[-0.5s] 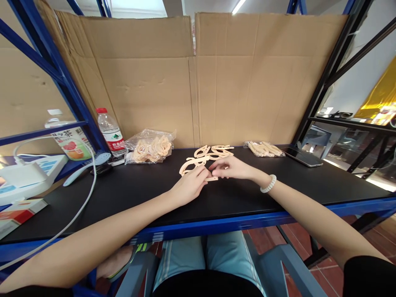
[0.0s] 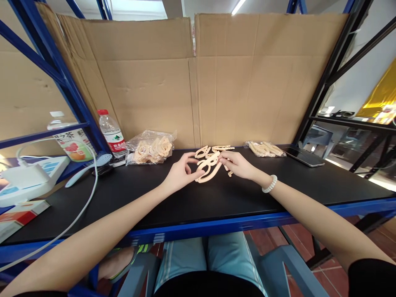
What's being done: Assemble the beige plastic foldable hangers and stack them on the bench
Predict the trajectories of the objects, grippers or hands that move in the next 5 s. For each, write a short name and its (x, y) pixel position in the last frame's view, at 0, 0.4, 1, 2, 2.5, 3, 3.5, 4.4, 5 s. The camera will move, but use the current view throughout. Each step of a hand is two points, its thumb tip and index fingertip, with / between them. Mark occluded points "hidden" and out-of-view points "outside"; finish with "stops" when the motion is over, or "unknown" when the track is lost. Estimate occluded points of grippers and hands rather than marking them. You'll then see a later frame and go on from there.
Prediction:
beige plastic foldable hanger: (208, 167) (202, 168) (200, 165) (197, 165) (191, 167) (191, 166) (193, 167) (206, 171) (207, 173)
left hand: (205, 172)/(199, 157) (205, 166)/(202, 168) (199, 157)/(200, 166) (196, 158)/(199, 169) (192, 160)/(191, 169) (192, 159)/(193, 167) (196, 162)/(195, 167) (208, 172)/(208, 165) (207, 173)/(210, 168)
right hand: (219, 159)/(221, 166) (221, 155)/(218, 160) (211, 170)/(214, 171) (214, 168)/(212, 175) (213, 171)/(212, 178) (225, 157)/(220, 159) (217, 175)/(215, 180) (211, 173)/(209, 162) (211, 163)/(212, 169)

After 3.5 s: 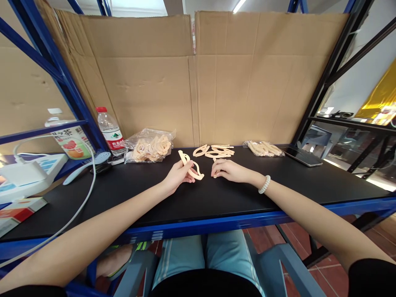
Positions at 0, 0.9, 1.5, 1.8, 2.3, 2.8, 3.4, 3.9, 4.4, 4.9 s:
beige plastic foldable hanger: (192, 166) (204, 169) (205, 172) (202, 175) (196, 184) (196, 186) (190, 191) (187, 193) (199, 173) (200, 169)
curved beige hanger arm piece: hidden hidden hidden (223, 174) (224, 185) (225, 185) (213, 173) (217, 167) stops
left hand: (194, 160)/(193, 166) (206, 171)/(207, 164) (206, 172)/(208, 167) (200, 170)/(205, 165) (201, 174)/(199, 174) (203, 173)/(198, 174) (201, 170)/(198, 179) (194, 161)/(192, 170) (186, 155)/(185, 162) (187, 156)/(186, 156)
right hand: (216, 174)/(213, 179) (209, 172)/(208, 160) (210, 162)/(210, 167) (212, 160)/(211, 165) (206, 172)/(208, 180) (206, 172)/(212, 182) (207, 174)/(213, 182) (227, 158)/(224, 160) (230, 154)/(220, 153) (213, 171)/(216, 174)

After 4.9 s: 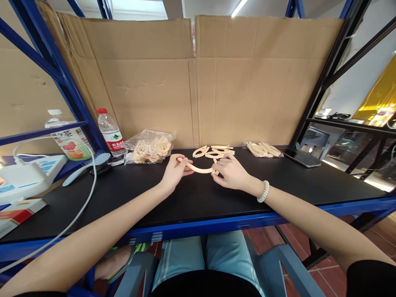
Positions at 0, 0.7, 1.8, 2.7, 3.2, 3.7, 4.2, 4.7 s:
beige plastic foldable hanger: (200, 170) (195, 174) (191, 168) (198, 165) stops
curved beige hanger arm piece: (217, 167) (217, 167) (217, 167) (217, 167) (217, 167) (216, 171) (218, 163) (220, 160)
left hand: (187, 157)/(186, 157) (207, 178)/(201, 179) (207, 179)/(206, 180) (201, 177)/(203, 177) stops
right hand: (213, 172)/(216, 175) (209, 177)/(212, 179) (218, 162)/(218, 164) (219, 168)/(216, 164) (227, 173)/(225, 171) (215, 179)/(211, 175) (223, 174)/(222, 175) (222, 174)/(219, 173)

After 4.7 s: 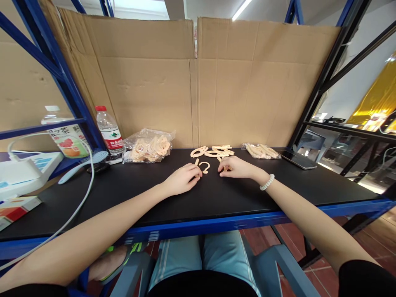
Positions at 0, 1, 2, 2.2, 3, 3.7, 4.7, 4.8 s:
beige plastic foldable hanger: (222, 148) (222, 148) (222, 148) (222, 148) (222, 148) (220, 147) (208, 149) (204, 153)
left hand: (199, 178)/(202, 179) (198, 177)/(200, 179) (199, 178)/(205, 178) (199, 178)/(206, 178) (198, 181)/(207, 178) (196, 178)/(204, 177) (204, 165)/(207, 167) (205, 167)/(207, 170)
right hand: (221, 174)/(218, 174) (221, 175)/(219, 178) (233, 170)/(229, 167) (234, 171)/(231, 169) (234, 155)/(232, 156) (220, 150)/(219, 149) (213, 161)/(211, 162) (208, 173)/(207, 172)

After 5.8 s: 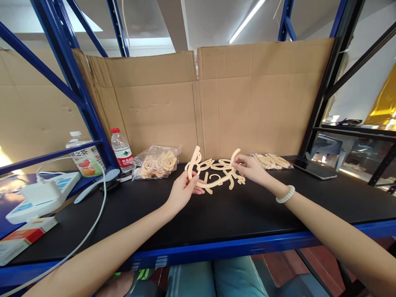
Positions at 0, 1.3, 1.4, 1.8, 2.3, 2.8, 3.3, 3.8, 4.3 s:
beige plastic foldable hanger: (207, 175) (199, 177) (198, 178) (194, 182) (193, 182) (193, 182) (194, 183) (195, 184) (197, 186)
left hand: (201, 174)/(198, 178) (213, 192)/(218, 186) (212, 191)/(215, 188) (213, 194)/(210, 195) (210, 192)/(208, 197) (211, 194)/(209, 196) (210, 195)/(209, 198) (212, 199)/(209, 201) (213, 201)/(209, 204)
right hand: (230, 165)/(233, 168) (219, 185)/(225, 187) (218, 187)/(224, 188) (216, 192)/(223, 192) (215, 194)/(218, 190) (216, 197)/(219, 192) (216, 198)/(219, 195) (232, 173)/(225, 173) (238, 175)/(232, 175)

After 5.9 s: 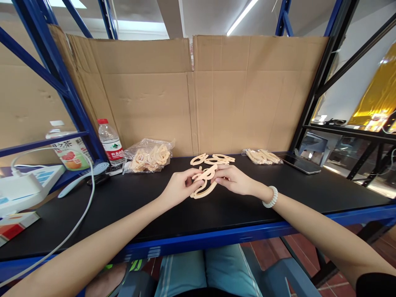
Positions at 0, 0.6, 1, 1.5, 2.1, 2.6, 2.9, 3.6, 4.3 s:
beige plastic foldable hanger: (205, 181) (197, 171) (199, 174) (197, 175) (188, 171) (188, 172) (189, 172) (203, 177) (208, 181)
left hand: (203, 182)/(203, 172) (193, 170)/(190, 168) (200, 170)/(198, 173) (198, 169)/(196, 173) (190, 164)/(189, 170) (188, 164)/(188, 170) (190, 165)/(189, 170) (208, 182)/(206, 172) (207, 180)/(204, 178)
right hand: (215, 179)/(212, 185) (215, 171)/(215, 172) (213, 176)/(216, 178) (212, 178)/(215, 185) (219, 171)/(219, 173) (218, 181)/(216, 183) (217, 181)/(216, 182) (208, 180)/(209, 170) (208, 175)/(209, 177)

